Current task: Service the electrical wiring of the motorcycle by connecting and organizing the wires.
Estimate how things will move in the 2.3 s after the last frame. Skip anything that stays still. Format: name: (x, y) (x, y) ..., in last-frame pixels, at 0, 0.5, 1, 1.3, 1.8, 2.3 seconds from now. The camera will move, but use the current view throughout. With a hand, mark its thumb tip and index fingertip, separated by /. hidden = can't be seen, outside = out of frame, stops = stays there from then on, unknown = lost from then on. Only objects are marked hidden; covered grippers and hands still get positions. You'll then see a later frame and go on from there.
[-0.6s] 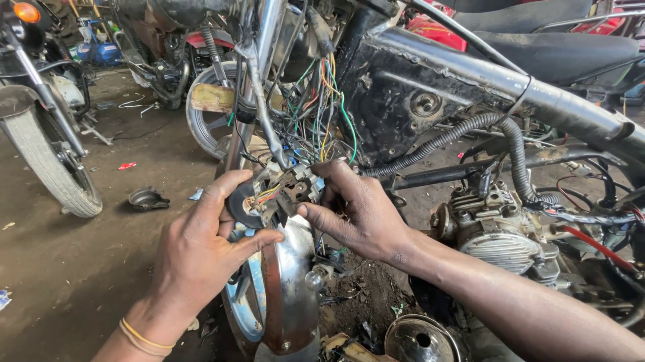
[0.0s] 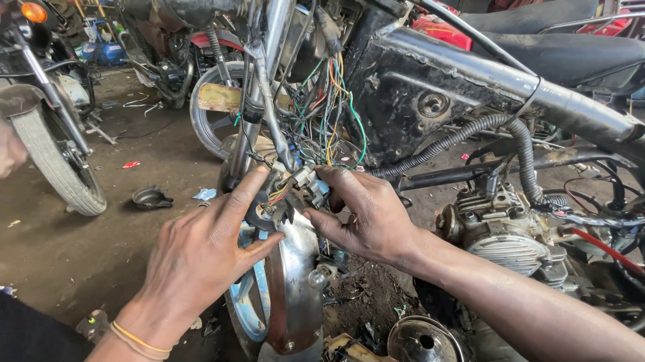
black handlebar switch housing: (280, 196) (260, 195) (265, 196) (263, 198) (265, 202) (249, 192)
yellow electrical wire: (332, 136) (324, 143) (327, 145) (318, 143) (313, 140) (311, 145)
left hand: (275, 236)/(257, 171) (259, 233)/(231, 178) (266, 229)/(235, 176) (271, 235)/(242, 177) (269, 233)/(259, 193) (235, 204)/(215, 180)
right hand: (306, 215)/(316, 175) (330, 209)/(314, 193) (313, 215)/(298, 203) (292, 218)/(285, 212) (284, 208)/(291, 205) (287, 244)/(300, 234)

